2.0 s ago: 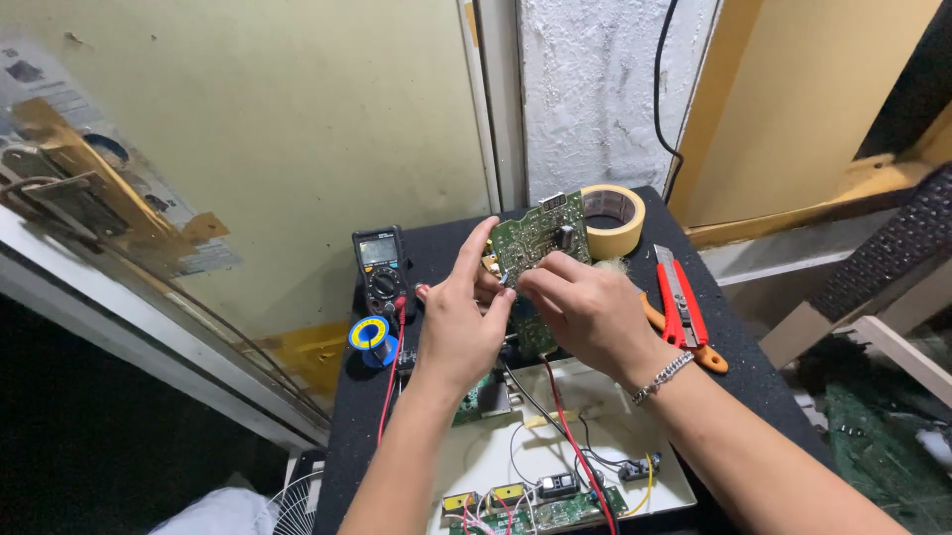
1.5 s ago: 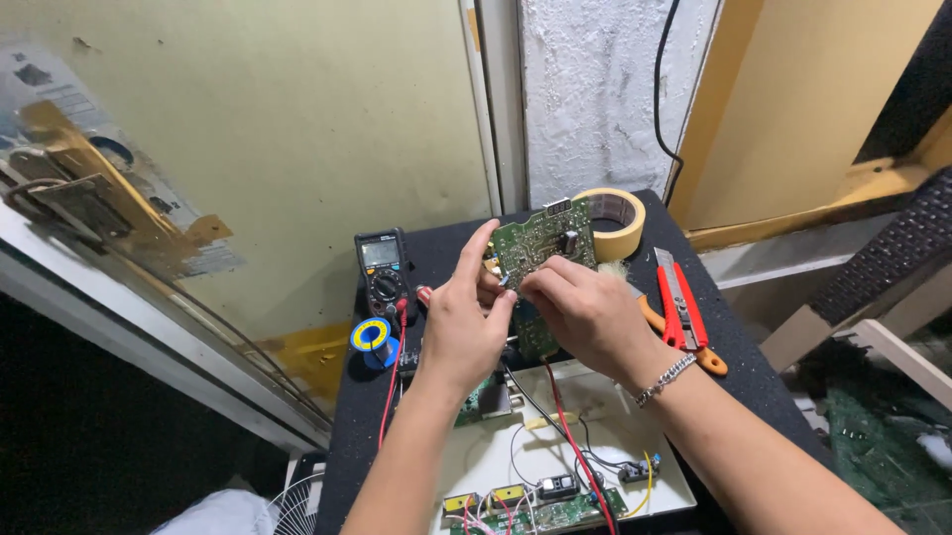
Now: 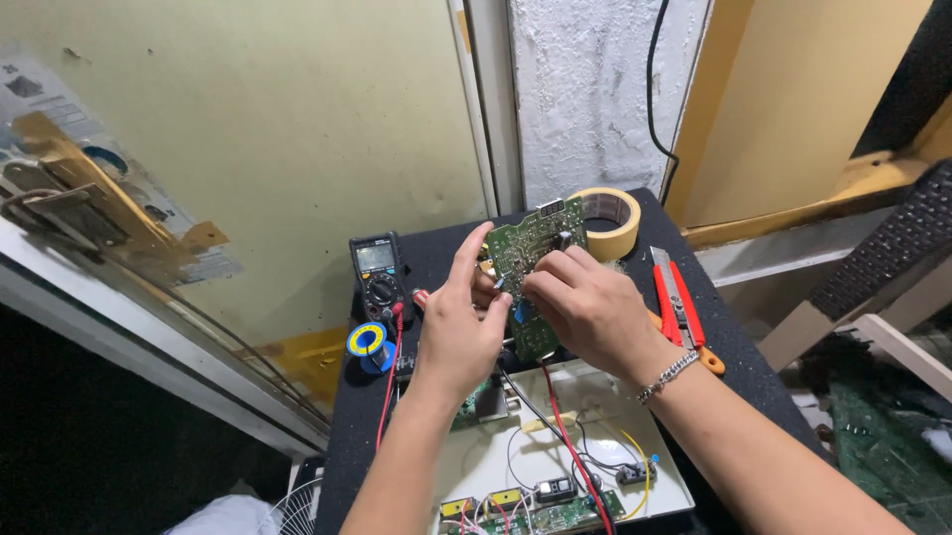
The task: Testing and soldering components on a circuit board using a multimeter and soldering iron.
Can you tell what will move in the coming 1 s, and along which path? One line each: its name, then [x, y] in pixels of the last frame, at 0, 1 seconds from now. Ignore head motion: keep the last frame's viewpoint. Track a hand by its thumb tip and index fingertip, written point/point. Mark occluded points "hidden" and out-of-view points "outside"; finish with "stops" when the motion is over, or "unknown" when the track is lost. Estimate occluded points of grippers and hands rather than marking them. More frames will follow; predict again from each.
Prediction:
right hand: [530, 287]/[533, 291] [568, 261]/[579, 243]

